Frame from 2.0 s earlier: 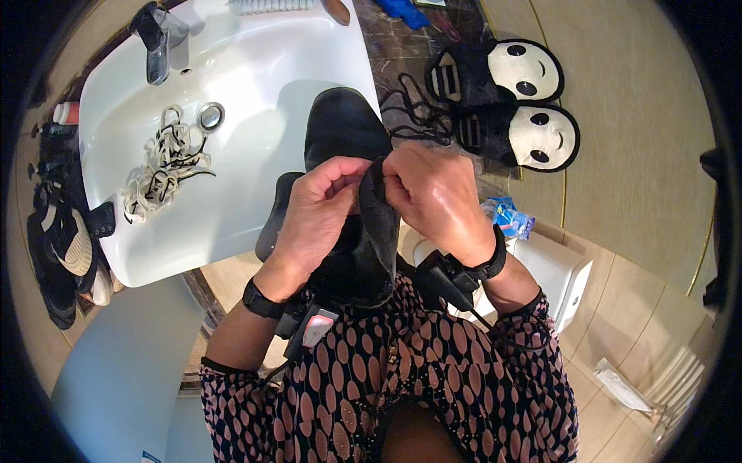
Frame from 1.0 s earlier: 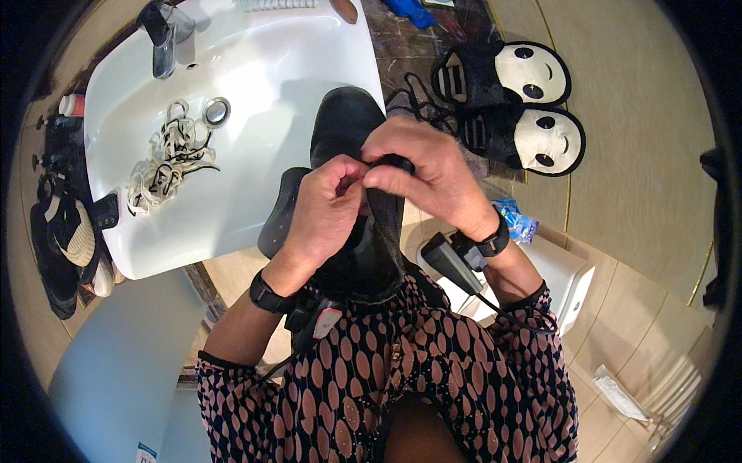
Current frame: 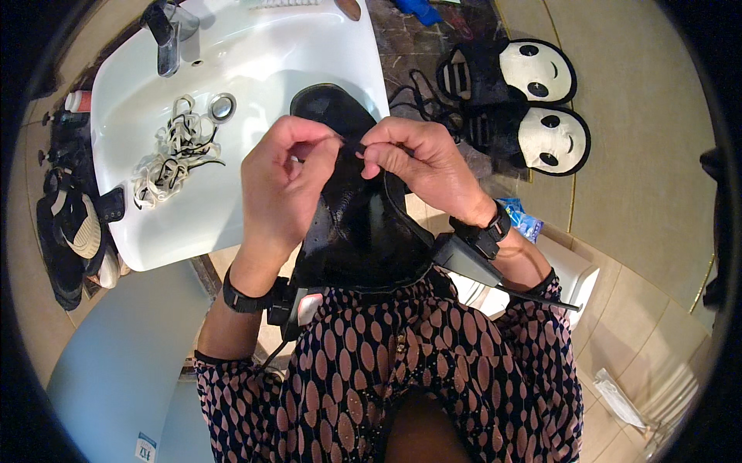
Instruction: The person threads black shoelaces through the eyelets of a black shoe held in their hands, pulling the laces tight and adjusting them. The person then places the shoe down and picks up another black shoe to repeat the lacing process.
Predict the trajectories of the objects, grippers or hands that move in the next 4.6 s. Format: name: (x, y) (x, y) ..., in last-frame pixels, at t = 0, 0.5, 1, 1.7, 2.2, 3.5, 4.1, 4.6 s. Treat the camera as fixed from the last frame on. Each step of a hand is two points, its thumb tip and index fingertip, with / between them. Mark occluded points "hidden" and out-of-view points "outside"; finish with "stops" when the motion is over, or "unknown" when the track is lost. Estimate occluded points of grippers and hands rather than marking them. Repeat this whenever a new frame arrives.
black shoelace: (351, 146) (419, 111) (353, 184) (322, 205) (316, 208) (323, 219) (257, 224) (214, 245)
left hand: (329, 146)/(323, 138) (306, 210)/(307, 207) (317, 229)/(319, 211) (315, 226)/(314, 209) (309, 220)/(315, 206) (319, 211)/(333, 219) (163, 239)/(163, 259) (65, 294)/(71, 305)
right hand: (368, 152)/(364, 154) (426, 114)/(419, 116) (363, 185)/(362, 176) (335, 201)/(339, 197) (330, 208)/(336, 204) (330, 209)/(325, 202) (347, 206)/(351, 197) (347, 213)/(341, 195)

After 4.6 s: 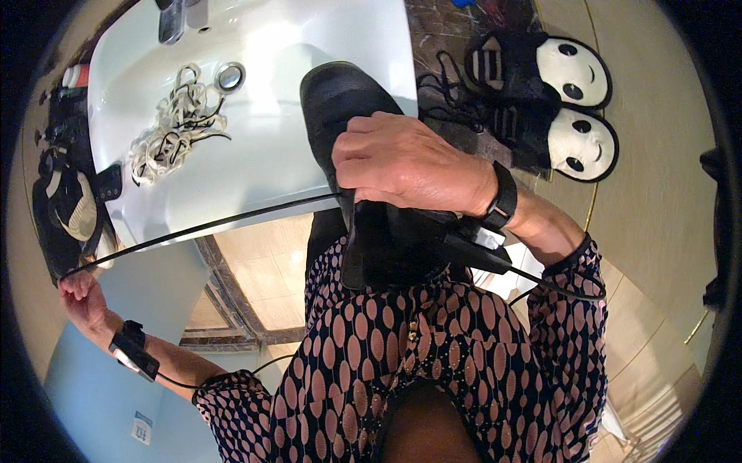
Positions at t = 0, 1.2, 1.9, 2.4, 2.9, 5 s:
black leather shoe: (373, 183) (341, 196) (410, 203) (498, 359) (458, 327) (323, 177)
black shoelace: (215, 223) (219, 229) (323, 235) (702, 268) hidden hidden
right hand: (363, 203)/(359, 184) (407, 117)/(400, 143) unknown

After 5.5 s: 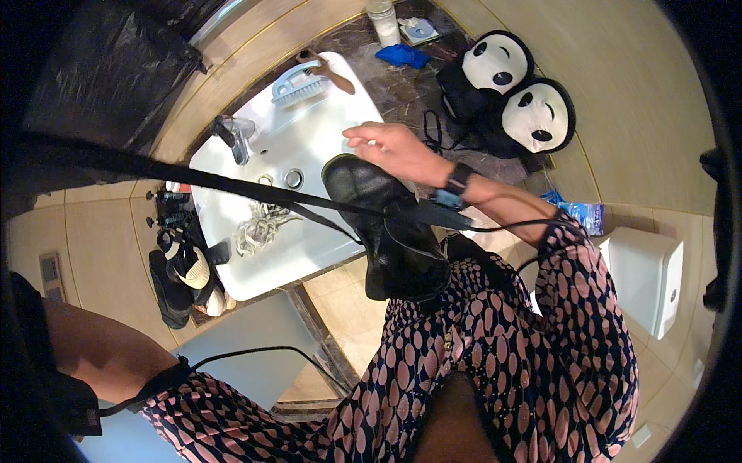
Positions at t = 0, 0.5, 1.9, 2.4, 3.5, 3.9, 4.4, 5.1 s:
black shoelace: hidden (317, 144) (374, 199) (335, 244) (308, 196) (316, 200) (327, 201) (332, 204)
right hand: (353, 152)/(347, 135) (346, 174)/(349, 201) outside/(446, 5) outside (352, 210)/(339, 199) (369, 256)/(371, 250) (390, 238)/(391, 234) (383, 243)/(384, 238)

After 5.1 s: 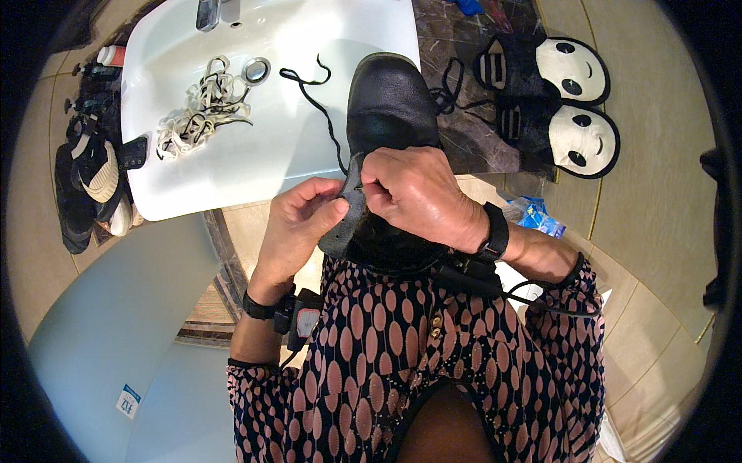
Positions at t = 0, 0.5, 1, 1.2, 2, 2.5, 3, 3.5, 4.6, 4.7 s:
black leather shoe: (392, 162) (390, 160) (385, 163) (380, 160) (381, 161) (375, 163) (382, 168) stops
black shoelace: (322, 112) (320, 112) (317, 109) (316, 110) (308, 192) (286, 205) (289, 219) (325, 150) (270, 182) (268, 188)
left hand: (343, 200)/(345, 188) (347, 197)/(349, 188) (339, 191)/(339, 190) (328, 193)/(326, 193) (192, 181)/(195, 185) (121, 219)/(128, 220) (105, 219)/(109, 221) (306, 170)/(321, 191) (102, 141)/(106, 135) (81, 153)/(87, 143)
right hand: (374, 185)/(380, 181) (367, 193)/(375, 190) (368, 196)/(346, 179) (366, 198)/(353, 186) (363, 195)/(360, 190) (387, 176)/(360, 136) (416, 184)/(419, 162) (414, 177)/(415, 171) (406, 217)/(406, 196) (406, 229)/(405, 195)

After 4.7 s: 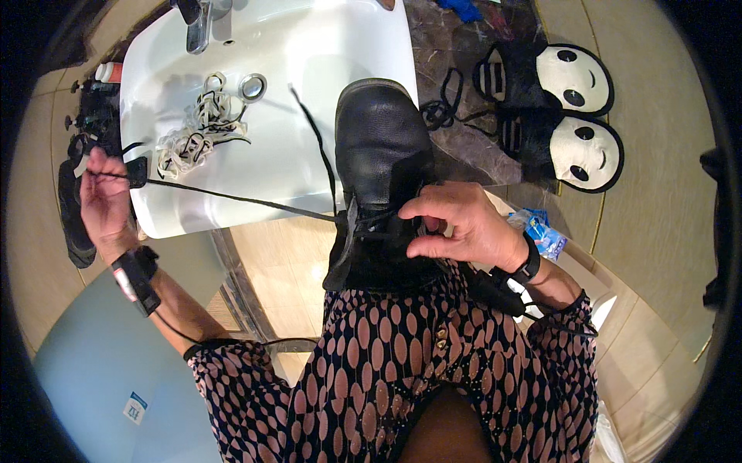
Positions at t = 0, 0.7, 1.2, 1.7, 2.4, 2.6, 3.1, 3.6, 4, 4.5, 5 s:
black leather shoe: (383, 189) (404, 184) (403, 180) stops
black shoelace: (272, 205) (374, 161) (364, 165) (354, 159) (350, 153) (352, 152) (350, 151) stops
left hand: (83, 177)/(88, 167) (310, 165)/(330, 152) (427, 232)/(425, 230) (443, 214)/(426, 203) (415, 214)/(421, 209) (421, 213)/(422, 209) (413, 210)/(416, 205) (419, 207)/(415, 202) (417, 201)/(410, 199) (418, 204)/(412, 199) (420, 197)/(415, 193)
right hand: (410, 250)/(409, 217) (439, 208)/(442, 173) (449, 209)/(434, 188) (449, 198)/(436, 186) (445, 202)/(432, 182) (446, 200)/(432, 184) (446, 200)/(430, 183) (445, 198)/(430, 182) (445, 199)/(430, 181) (444, 200)/(430, 181) (442, 195)/(431, 183)

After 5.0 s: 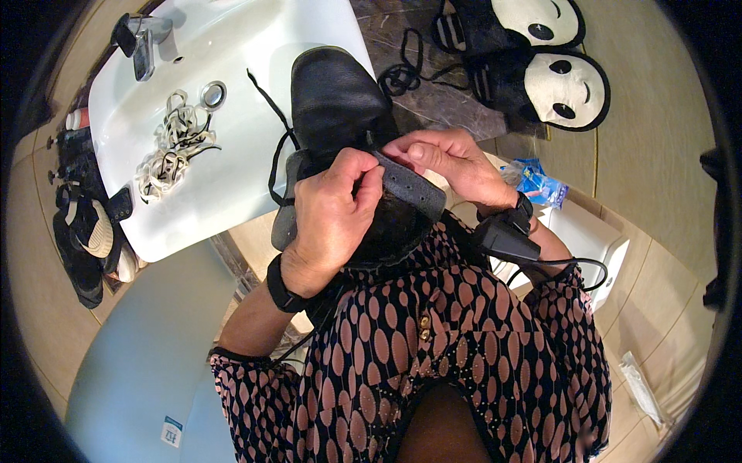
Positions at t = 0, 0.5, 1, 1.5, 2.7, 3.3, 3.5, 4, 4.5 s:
black leather shoe: (351, 153) (351, 157) (351, 162) (347, 165) (350, 164) (344, 169) (344, 168) (341, 162) (340, 161)
black shoelace: (288, 135) (283, 139) (283, 140) (273, 152) (374, 140) (334, 174) (309, 189) (288, 182) (288, 181)
left hand: (377, 171)/(370, 169) (382, 177)/(372, 170) (317, 232)/(296, 230) (308, 227)/(305, 212) (300, 154)/(298, 170) (302, 247)/(289, 216) (316, 243)/(302, 215) (306, 236)/(301, 216) (292, 232)/(295, 213)
right hand: (401, 164)/(388, 154) (393, 162)/(391, 161) (402, 156)/(400, 157) (457, 125)/(450, 134) unknown

